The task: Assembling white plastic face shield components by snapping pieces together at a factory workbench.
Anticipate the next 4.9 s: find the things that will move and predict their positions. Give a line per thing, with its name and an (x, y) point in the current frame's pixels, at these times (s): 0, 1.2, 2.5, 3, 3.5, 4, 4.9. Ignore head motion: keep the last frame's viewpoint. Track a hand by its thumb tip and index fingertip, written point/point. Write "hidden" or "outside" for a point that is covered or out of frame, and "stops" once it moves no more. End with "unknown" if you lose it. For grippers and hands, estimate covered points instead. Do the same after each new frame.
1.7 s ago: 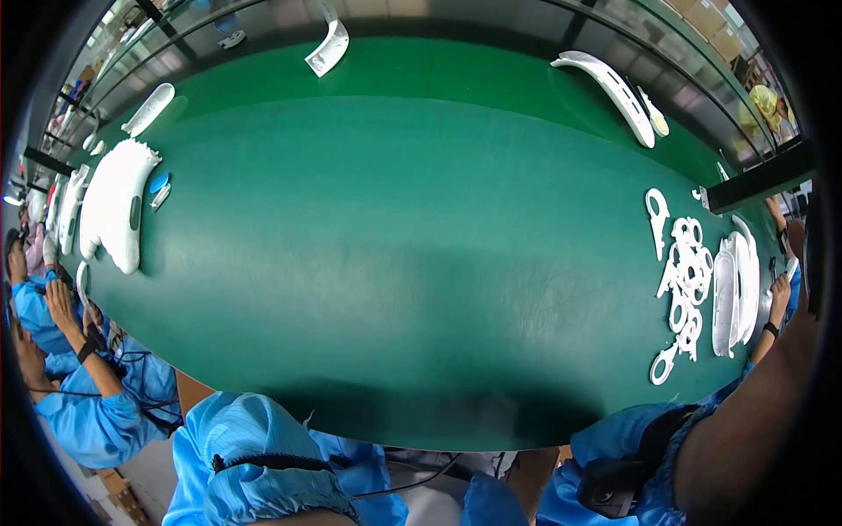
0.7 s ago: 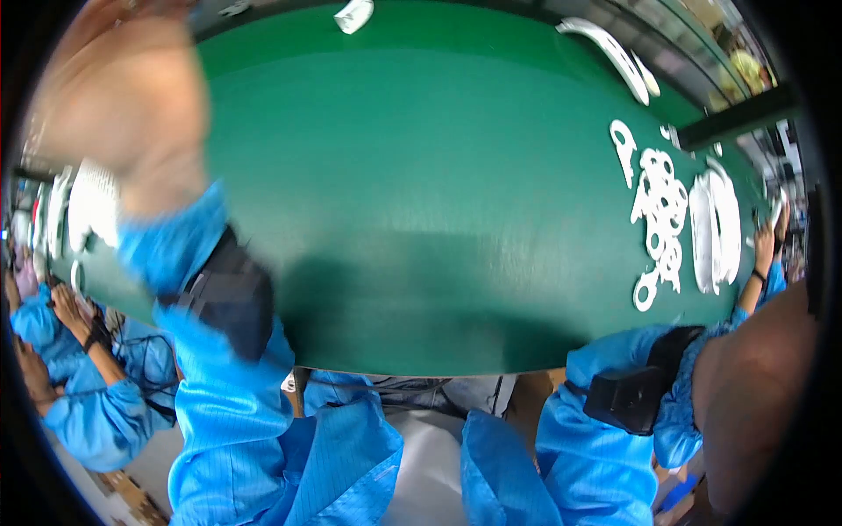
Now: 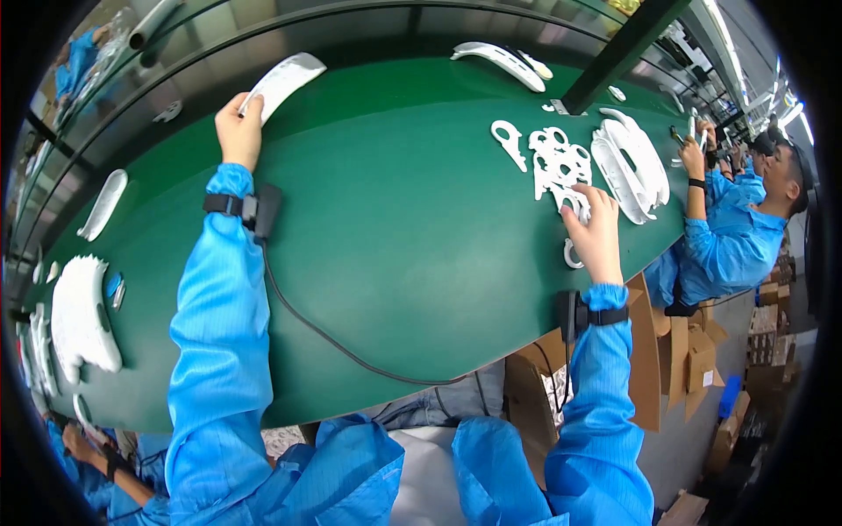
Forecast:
curved white plastic shell: (280, 83) (307, 236) (307, 232) (301, 237) (353, 81) (490, 82) (490, 82)
curved white plastic shell: (104, 204) (104, 204) (104, 204) (104, 204) (199, 140) (258, 190) (289, 241)
white plastic ring lever: (572, 204) (410, 192) (334, 227) (335, 223) (382, 82) hidden hidden
white plastic ring lever: hidden hidden hidden hidden hidden (494, 130) (437, 184)
left hand: (256, 100)/(259, 102) (341, 240)/(321, 197) (330, 250)/(325, 211) (338, 243)/(337, 212) (199, 148)/(187, 129) (244, 193)/(236, 180) (327, 240)/(319, 217)
right hand: (568, 214)/(576, 192) (412, 225)/(407, 160) (350, 240)/(357, 226) (360, 269)/(358, 219) (386, 122)/(403, 91) (474, 127)/(479, 107) (461, 178)/(424, 166)

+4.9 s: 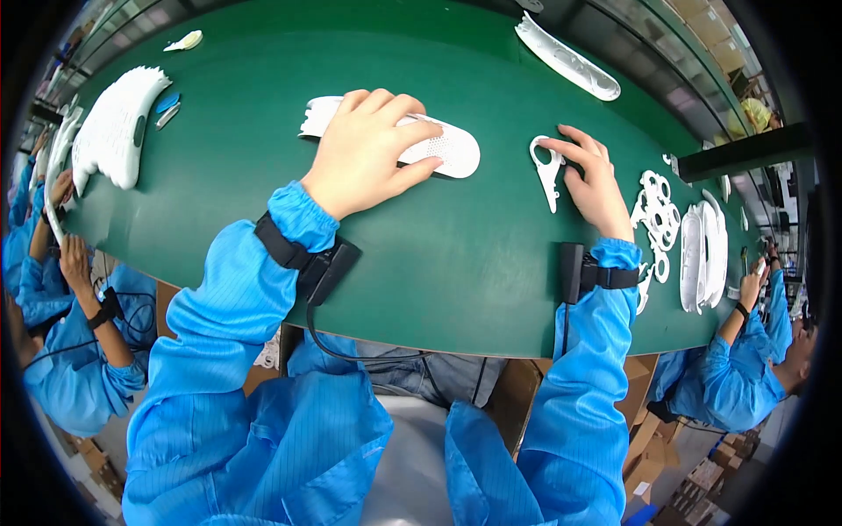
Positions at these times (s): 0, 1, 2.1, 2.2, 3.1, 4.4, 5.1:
curved white plastic shell: (401, 135) (401, 125) (383, 125) (383, 125) (391, 139) (399, 136) (398, 132)
white plastic ring lever: (547, 168) (406, 176) hidden hidden hidden hidden hidden
white plastic ring lever: hidden hidden (565, 167) (564, 161) (444, 154) (439, 144) (429, 139)
left hand: (430, 158)/(433, 132) (412, 178)/(442, 157) (204, 338)/(211, 319) (209, 282)/(215, 258) (411, 149)/(430, 127) (419, 137)/(425, 122) (410, 156)/(426, 122)
right hand: (571, 175)/(545, 144) (537, 141)/(566, 113) (567, 143)/(567, 127) (577, 140)/(577, 123) (443, 196)/(451, 177) (450, 170)/(453, 154) (436, 181)/(447, 148)

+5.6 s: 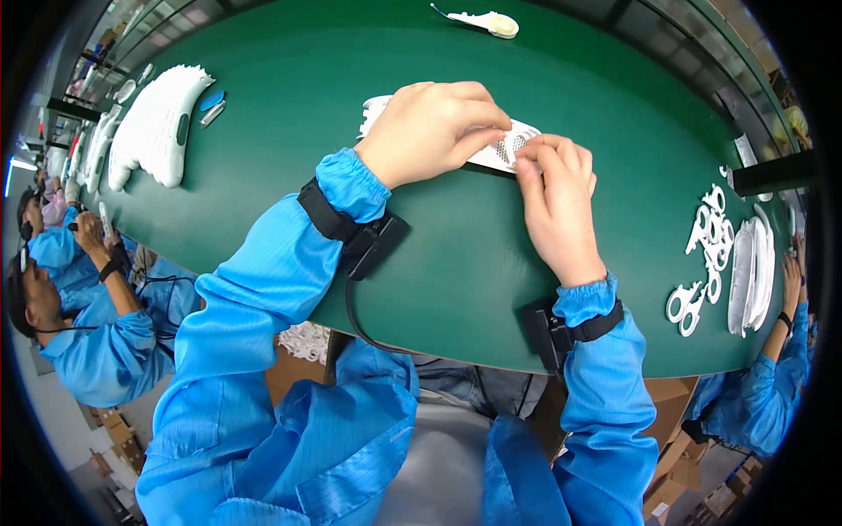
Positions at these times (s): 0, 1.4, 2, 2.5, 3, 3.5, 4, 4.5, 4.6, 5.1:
curved white plastic shell: (476, 139) (474, 132) (471, 133) (471, 135) (475, 132) (465, 125) (527, 11) (580, 46) stops
white plastic ring lever: (510, 145) (513, 137) (510, 132) (515, 133) (502, 137) (484, 123) (550, 26) hidden hidden hidden
white plastic ring lever: hidden hidden hidden hidden hidden hidden hidden (684, 298) (664, 292) (664, 261)
left hand: (494, 138)/(496, 127) (503, 145)/(501, 118) (496, 151)/(501, 115) (497, 134)/(505, 116) (487, 151)/(495, 118) (465, 115)/(466, 82) (383, 77)/(390, 70) (408, 69)/(407, 85) (402, 77)/(399, 94) (377, 54)/(397, 97)
right hand: (515, 169)/(524, 158) (506, 165)/(520, 152) (508, 167)/(522, 143) (522, 154)/(529, 151) (490, 168)/(517, 154) (487, 176)/(513, 135) (553, 48)/(567, 42) (680, 308)/(702, 299) (671, 301)/(691, 291) (677, 268)/(698, 243)

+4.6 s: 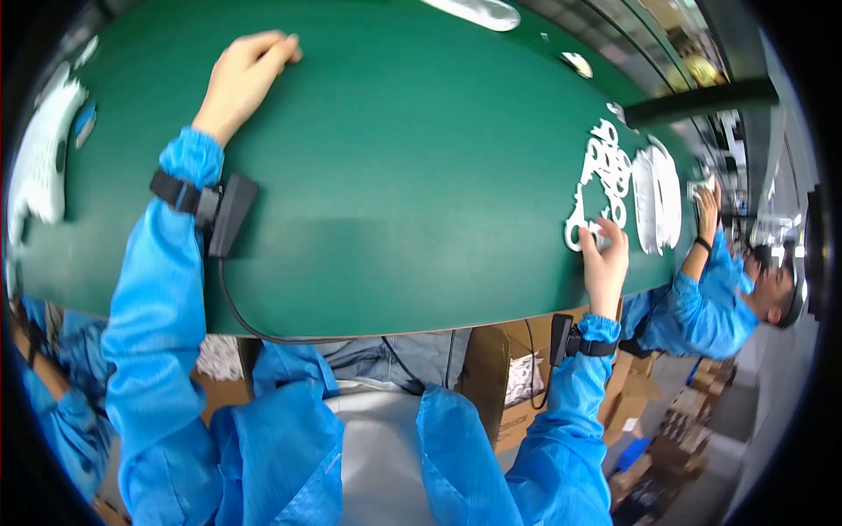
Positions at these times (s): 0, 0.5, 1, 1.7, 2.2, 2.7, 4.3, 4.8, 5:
white plastic ring lever: (576, 226) (573, 195) (585, 196) (470, 103) (445, 100) (452, 107) (455, 108) (452, 98) (450, 106)
left hand: (294, 42)/(289, 63) (271, 20)/(288, 64) (259, 13)/(289, 64) (266, 17)/(291, 51) unknown
right hand: (586, 233)/(603, 221) (588, 200)/(605, 174) (609, 199)/(630, 175) (477, 86)/(477, 73) (449, 87)/(443, 79) (458, 96)/(454, 88) (457, 97)/(453, 89) (457, 85)/(450, 76) (457, 109)/(459, 94)

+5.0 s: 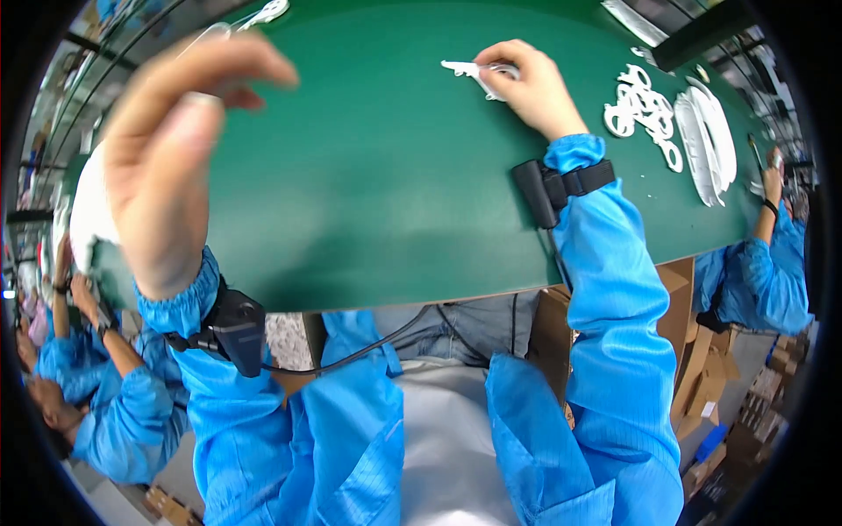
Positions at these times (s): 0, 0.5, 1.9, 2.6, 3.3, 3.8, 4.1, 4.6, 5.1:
curved white plastic shell: (163, 47) (214, 39) (360, 90) (349, 89) (362, 79) (357, 78) (339, 71) outside outside
white plastic ring lever: (479, 74) (497, 89) (417, 75) (413, 77) (394, 79) (402, 79) (392, 65) hidden hidden
left hand: (175, 137)/(244, 51) (225, 39)/(230, 18) (391, 84)/(389, 75) (385, 78)/(395, 67) (386, 87)/(385, 66) (398, 104)/(392, 75) (321, 58)/(305, 5) (284, 66)/(245, 46) (282, 78)/(254, 49)
right hand: (486, 74)/(485, 61) (502, 99)/(511, 77) (428, 103)/(428, 62) (442, 99)/(438, 85) (407, 110)/(422, 93) (418, 149)/(428, 87) (405, 138)/(422, 70) (412, 6)/outside (586, 100)/(616, 83)

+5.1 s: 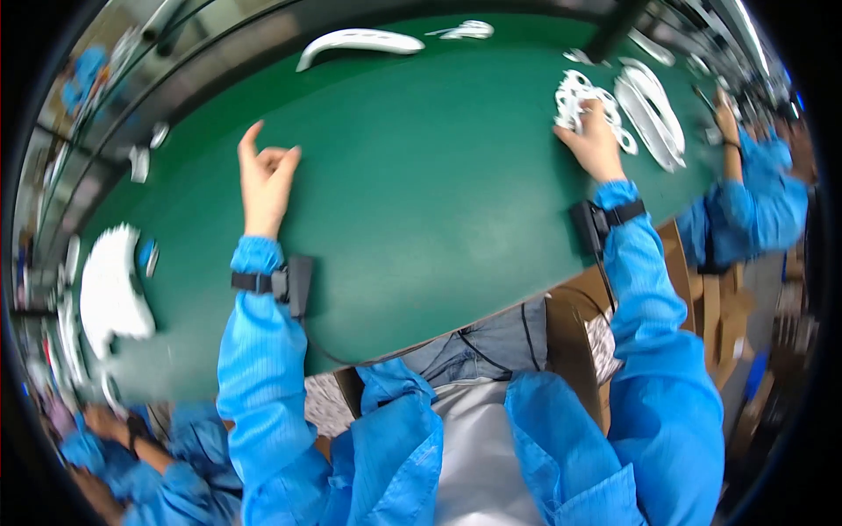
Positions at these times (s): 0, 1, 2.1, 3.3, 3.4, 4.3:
curved white plastic shell: (138, 163) (158, 123) (354, 166) (379, 166) (375, 166) (360, 164)
white plastic ring lever: (568, 116) (430, 147) (465, 134) (414, 159) (411, 158) (394, 161)
left hand: (294, 150)/(262, 123) (168, 122)/(145, 126) (376, 173)/(344, 145) (388, 169)/(390, 159) (383, 167)/(387, 157) (385, 186)/(382, 152)
right hand: (558, 128)/(580, 106) (444, 155)/(442, 123) (482, 138)/(458, 110) (415, 173)/(425, 155) (416, 171)/(421, 154) (411, 197)/(414, 161)

